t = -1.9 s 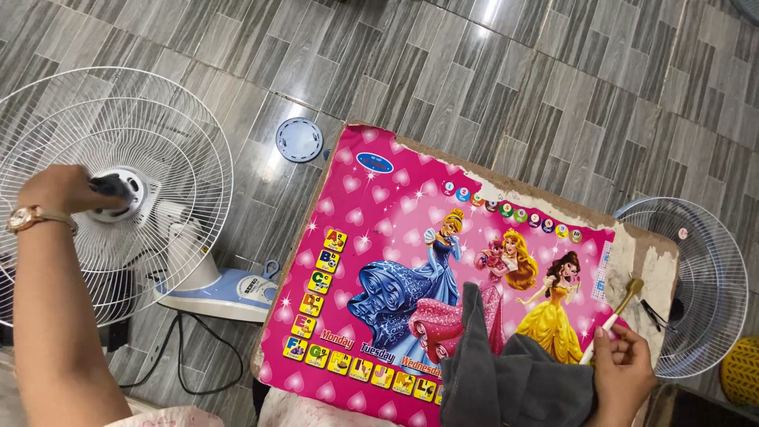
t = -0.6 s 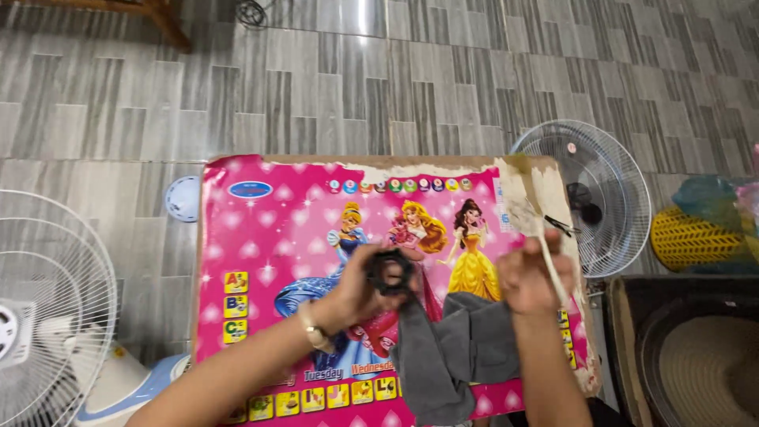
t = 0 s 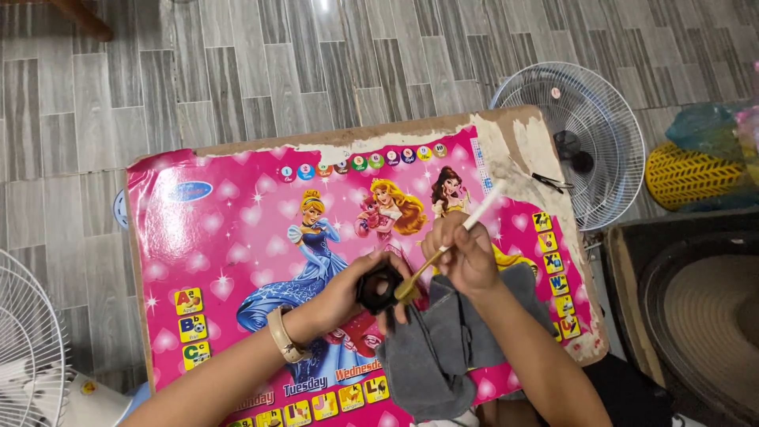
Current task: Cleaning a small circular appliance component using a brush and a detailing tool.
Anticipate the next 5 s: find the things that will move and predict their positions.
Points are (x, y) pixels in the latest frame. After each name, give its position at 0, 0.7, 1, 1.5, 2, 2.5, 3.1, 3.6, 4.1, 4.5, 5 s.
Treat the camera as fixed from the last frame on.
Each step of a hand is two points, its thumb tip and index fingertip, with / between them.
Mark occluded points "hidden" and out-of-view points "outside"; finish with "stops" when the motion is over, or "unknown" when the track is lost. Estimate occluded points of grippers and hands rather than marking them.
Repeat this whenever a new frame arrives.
black plastic ring nut: (379, 288) (383, 292) (385, 294) (379, 291) (378, 289) (374, 266) (374, 266) (372, 270) (373, 271) (371, 272) (368, 276)
white and gold toothbrush: (451, 242) (449, 240) (449, 246) (466, 236) (487, 228) (474, 238) (459, 243) (445, 248) stops
left hand: (375, 246)/(410, 271) (377, 260)/(410, 276) (381, 264)/(409, 282) (376, 258)/(406, 274) (375, 258)/(409, 275) (355, 237)/(398, 233) (359, 237)/(397, 236) (358, 246)/(398, 239) (358, 246)/(396, 239) (354, 246)/(394, 241) (349, 252)/(390, 244)
right hand: (460, 227)/(449, 242) (449, 226)/(438, 246) (444, 233)/(436, 257) (465, 217)/(451, 239) (496, 211)/(475, 229) (481, 216)/(460, 241) (451, 220)/(437, 249) (434, 228)/(428, 257) (439, 221)/(430, 250) (428, 232)/(423, 259) (436, 226)/(431, 263)

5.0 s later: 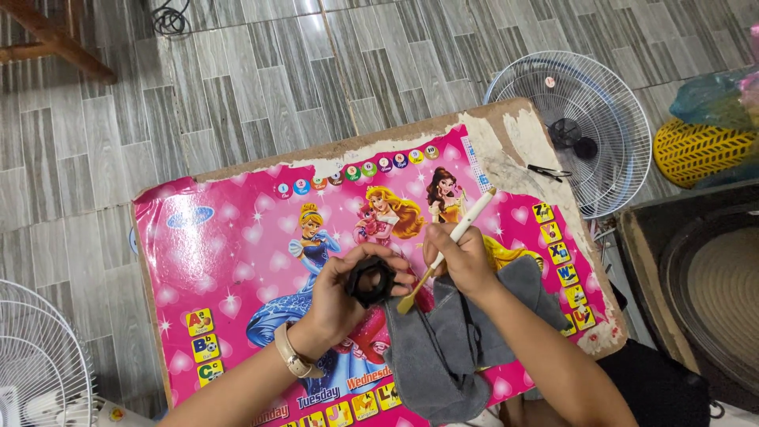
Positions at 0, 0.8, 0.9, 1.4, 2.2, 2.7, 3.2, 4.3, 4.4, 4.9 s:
black plastic ring nut: (370, 281) (361, 279) (359, 279) (357, 286) (356, 287) (363, 284) (365, 289) (354, 292) (353, 291) (355, 282)
white and gold toothbrush: (447, 249) (454, 244) (441, 251) (434, 267) (435, 260) (481, 231) (477, 232) (434, 272) (453, 257) (463, 254)
left hand: (349, 258)/(389, 248) (344, 251)/(374, 255) (343, 246)/(373, 257) (349, 249)/(368, 271) (352, 250)/(371, 272) (338, 261)/(373, 236) (336, 249)/(384, 239) (345, 264)/(368, 277) (344, 262)/(367, 276) (317, 246)/(370, 235)
right hand: (434, 227)/(432, 264) (462, 215)/(443, 245) (440, 230)/(430, 250) (416, 251)/(418, 269) (424, 238)/(421, 263) (504, 196)/(477, 224) (503, 205)/(472, 228) (429, 253)/(426, 271) (454, 232)/(445, 259) (471, 219)/(455, 257)

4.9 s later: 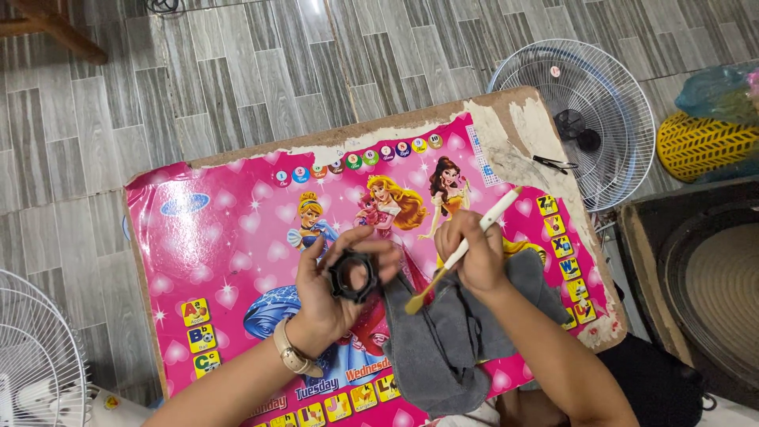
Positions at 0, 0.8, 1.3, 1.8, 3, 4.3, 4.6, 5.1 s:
black plastic ring nut: (353, 275) (369, 270) (370, 261) (372, 267) (363, 269) (358, 263) (370, 254) (376, 263)
white and gold toothbrush: (464, 248) (470, 233) (458, 240) (443, 248) (477, 235) (488, 232) (478, 232) (462, 225)
left hand: (315, 238)/(369, 227) (335, 236)/(367, 214) (349, 244)/(372, 217) (356, 242)/(382, 236) (342, 243)/(372, 219) (341, 242)/(376, 218) (351, 232)/(385, 216) (363, 239)/(395, 228)
right hand: (472, 212)/(455, 250) (505, 192)/(468, 228) (477, 211)/(456, 236) (440, 223)/(434, 245) (490, 204)/(469, 233) (529, 203)/(487, 227) (508, 204)/(483, 222) (451, 207)/(474, 208)

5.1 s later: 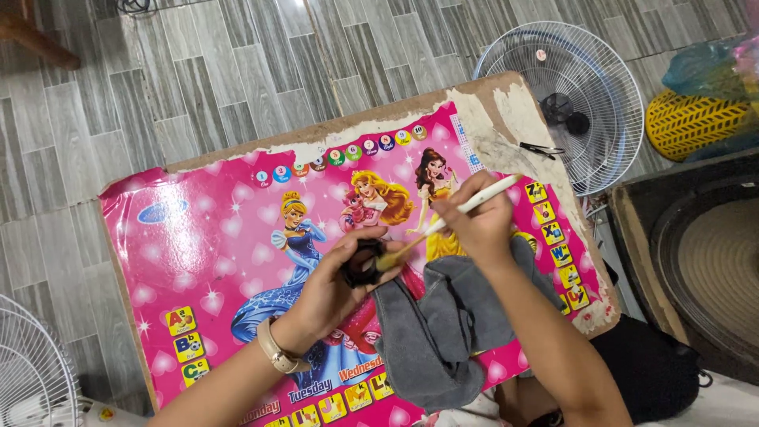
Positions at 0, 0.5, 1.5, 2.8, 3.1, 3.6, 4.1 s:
black plastic ring nut: (364, 262) (366, 262) (368, 268) (370, 294) (368, 294) (359, 291) (353, 278)
white and gold toothbrush: (451, 218) (437, 238) (422, 245) (424, 247) (420, 255) (434, 235) (415, 246)
left hand: (350, 238)/(382, 225) (354, 241)/(382, 229) (343, 233)/(385, 237) (342, 238)/(396, 275) (336, 235)/(395, 277) (350, 249)/(381, 263) (345, 247)/(364, 258)
right hand: (439, 201)/(462, 201) (426, 216)/(451, 221) (423, 212)/(422, 236) (439, 222)/(435, 239) (432, 231)/(425, 247) (447, 221)/(437, 222) (423, 230)/(414, 237)

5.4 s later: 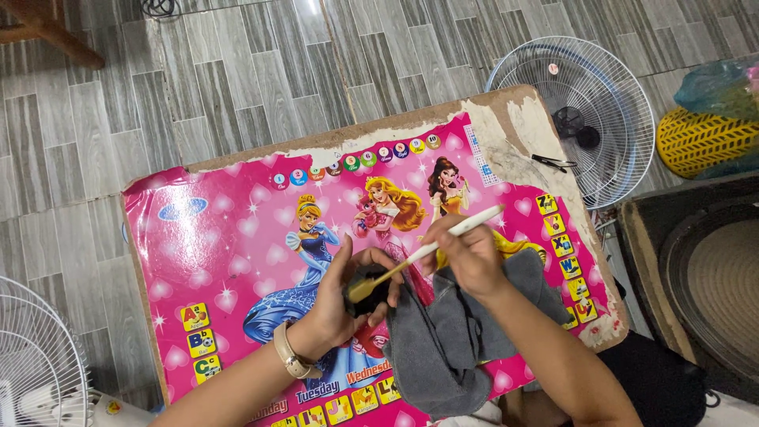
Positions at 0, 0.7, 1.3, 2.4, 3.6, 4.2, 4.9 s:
black plastic ring nut: (369, 289) (379, 281) (377, 290) (363, 264) (361, 252) (361, 248) (362, 266)
white and gold toothbrush: (426, 250) (438, 215) (441, 222) (449, 226) (455, 221) (451, 224) (455, 217)
left hand: (340, 237)/(389, 267) (352, 240)/(405, 250) (353, 240)/(402, 275) (330, 236)/(377, 249) (336, 232)/(359, 213) (337, 230)/(357, 209) (360, 246)/(342, 247)
right hand: (443, 231)/(429, 237) (465, 191)/(448, 200) (462, 199)/(448, 212) (472, 201)/(456, 217) (476, 197)/(461, 211) (469, 201)/(455, 214) (480, 194)/(465, 208)

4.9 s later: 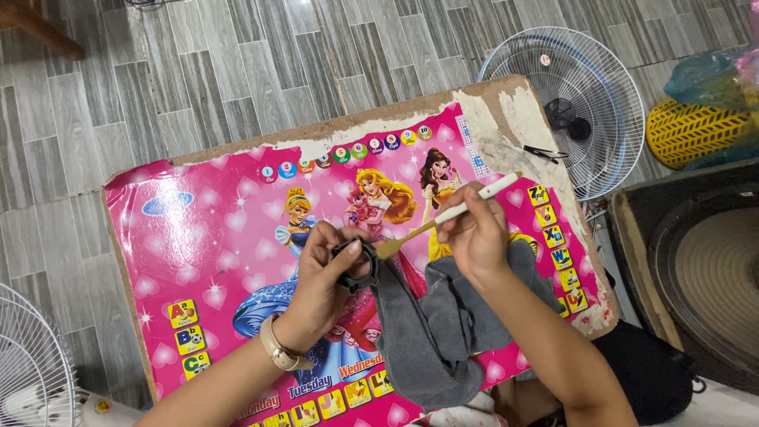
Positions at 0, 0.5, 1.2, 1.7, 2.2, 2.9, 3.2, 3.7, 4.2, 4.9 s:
black plastic ring nut: (355, 263) (354, 262) (353, 259) (355, 257) (357, 255) (358, 262) (361, 291) (374, 314) (378, 277) (369, 268)
white and gold toothbrush: (448, 213) (446, 217) (445, 218) (435, 228) (432, 247) (454, 243) (424, 277) (417, 291) (417, 265) (445, 243)
left hand: (353, 243)/(335, 244) (351, 240)/(339, 236) (343, 235)/(353, 221) (345, 234)/(360, 219) (345, 234)/(360, 222) (349, 238)/(365, 222) (331, 232)/(385, 254) (344, 248)/(389, 284) (363, 258)/(396, 250) (351, 248)/(382, 229)
right hand: (474, 190)/(458, 204) (465, 198)/(448, 210) (467, 195)/(452, 210) (455, 208)/(440, 218) (445, 232)/(430, 242) (460, 227)/(445, 242) (412, 272)/(401, 252) (402, 309)/(399, 300) (407, 253)/(410, 248) (460, 224)/(448, 237)

